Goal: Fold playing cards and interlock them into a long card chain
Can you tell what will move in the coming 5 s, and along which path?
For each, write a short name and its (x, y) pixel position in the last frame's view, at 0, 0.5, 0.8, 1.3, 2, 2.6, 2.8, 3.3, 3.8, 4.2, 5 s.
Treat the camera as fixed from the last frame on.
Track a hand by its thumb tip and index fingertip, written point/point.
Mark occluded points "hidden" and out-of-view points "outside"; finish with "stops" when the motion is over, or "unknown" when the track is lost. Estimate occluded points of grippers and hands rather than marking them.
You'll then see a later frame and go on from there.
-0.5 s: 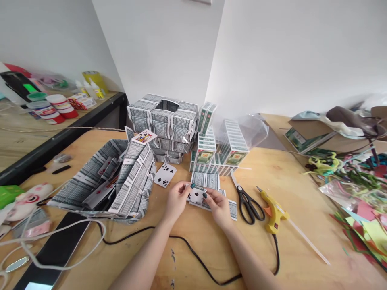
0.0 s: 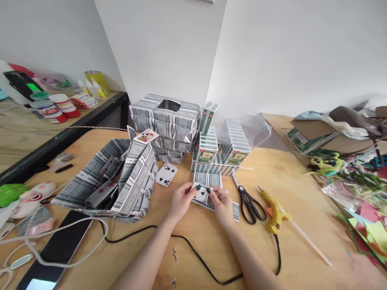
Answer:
folded pair of playing cards: (202, 194) (200, 188) (201, 189) (200, 188) (202, 188) (198, 189) (199, 190) (199, 195) (198, 196) (198, 199) (197, 202)
left hand: (199, 190)/(201, 189) (198, 190)/(197, 187) (199, 190)/(195, 193) (197, 187)/(197, 189) (200, 192)/(195, 195) (196, 190)/(191, 194) (193, 186)/(193, 188) (193, 190)/(197, 190) (192, 191)/(195, 192) stops
right hand: (211, 191)/(208, 190) (210, 190)/(207, 193) (210, 191)/(208, 194) (207, 194)/(208, 195) (207, 194)/(211, 199) (210, 192)/(206, 190) (207, 195)/(205, 190) (207, 193)/(206, 193) (205, 194)/(203, 193) (205, 195)/(205, 196) (203, 197)/(206, 198)

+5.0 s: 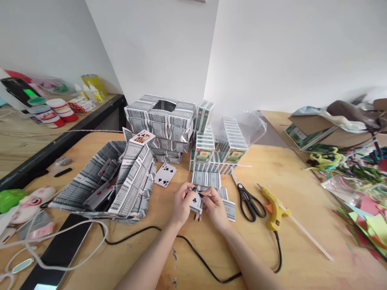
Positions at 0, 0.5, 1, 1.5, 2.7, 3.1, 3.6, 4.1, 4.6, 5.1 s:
folded pair of playing cards: (196, 201) (198, 202) (196, 203) (196, 204) (198, 207) (197, 204) (202, 197) (204, 195) (204, 191) (200, 192)
left hand: (195, 191)/(196, 192) (196, 191)/(196, 192) (197, 191)/(197, 198) (197, 192)/(201, 194) (199, 194)/(201, 199) (197, 191)/(200, 194) (198, 194)/(200, 190) (198, 196)/(203, 189) (198, 194)/(203, 187) (193, 189)/(198, 185)
right hand: (202, 196)/(205, 197) (204, 194)/(197, 205) (202, 196)/(195, 205) (200, 198)/(196, 209) (198, 202)/(196, 208) (201, 206)/(192, 203) (207, 194)/(205, 192) (210, 191)/(206, 195) (207, 192)/(207, 187) (209, 195)/(205, 185)

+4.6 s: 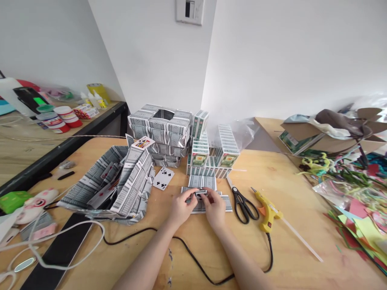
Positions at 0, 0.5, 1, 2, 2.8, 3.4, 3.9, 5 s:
short chain of interlocked cards: (207, 205) (207, 205) (209, 205) (211, 207) (211, 208) (211, 208) (201, 212) (196, 215)
left hand: (194, 197)/(199, 190) (189, 191)/(194, 188) (192, 193)/(197, 191) (194, 196)/(198, 187) (193, 197)/(197, 191) (195, 195)/(198, 189) (189, 191)/(193, 188) (186, 187)/(184, 185)
right hand: (203, 194)/(203, 190) (204, 197)/(201, 188) (203, 197)/(199, 193) (206, 194)/(203, 194) (206, 195)/(203, 194) (206, 194)/(205, 189) (206, 192)/(199, 193) (214, 194)/(203, 188)

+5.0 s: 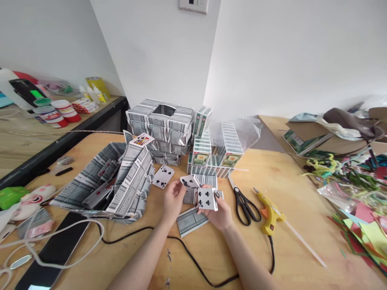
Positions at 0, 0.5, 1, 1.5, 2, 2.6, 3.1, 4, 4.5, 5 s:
folded pair of playing cards: (204, 197) (205, 196) (202, 196) (200, 197) (201, 197) (201, 198) (203, 195) (199, 188) (198, 189) (198, 191)
left hand: (186, 186)/(184, 184) (198, 201)/(197, 201) (196, 207)/(200, 188) (197, 207)/(201, 189) (199, 206)/(202, 188) (199, 206)/(202, 188) (199, 208)/(204, 188) (195, 198)/(193, 180) (193, 198)/(195, 182) (192, 199)/(196, 184)
right hand: (215, 196)/(204, 188) (211, 194)/(205, 187) (209, 193)/(206, 185) (205, 194)/(205, 185) (205, 196)/(205, 188) (204, 196)/(204, 189) (203, 197)/(209, 185) (208, 192)/(207, 181) (205, 191)/(200, 189) (205, 192)/(199, 199)

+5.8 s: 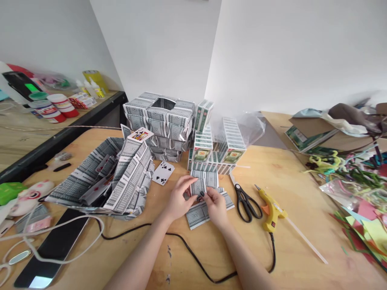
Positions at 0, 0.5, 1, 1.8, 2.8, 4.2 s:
folded pair of playing cards: (198, 187) (194, 195) (178, 175) (181, 176) stops
pair of black-suit playing cards: (163, 172) (163, 172) (163, 172) (165, 170) (201, 190) (203, 182)
left hand: (195, 195)/(197, 179) (188, 184)/(190, 192) (173, 177)/(172, 171) (170, 179)/(169, 171) (192, 193)/(201, 191) (200, 198)/(208, 192)
right hand: (203, 193)/(200, 195) (196, 201)/(197, 202) (210, 190)/(207, 190) (204, 193)/(202, 204) (211, 189)/(205, 190) (207, 189)/(204, 188)

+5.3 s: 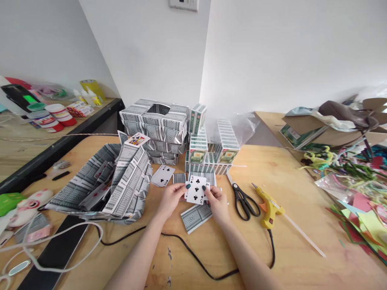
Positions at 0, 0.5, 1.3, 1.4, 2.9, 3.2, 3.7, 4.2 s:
left hand: (189, 188)/(191, 185) (189, 189)/(190, 186) (190, 189)/(190, 188) (190, 188)/(190, 187) (193, 192)/(195, 188) (192, 190)/(194, 190) (193, 189)/(193, 188) (192, 191)/(190, 193)
right hand: (206, 189)/(203, 194) (202, 190)/(200, 192) (201, 189)/(201, 194) (200, 190)/(203, 197) (201, 192)/(206, 203) stops

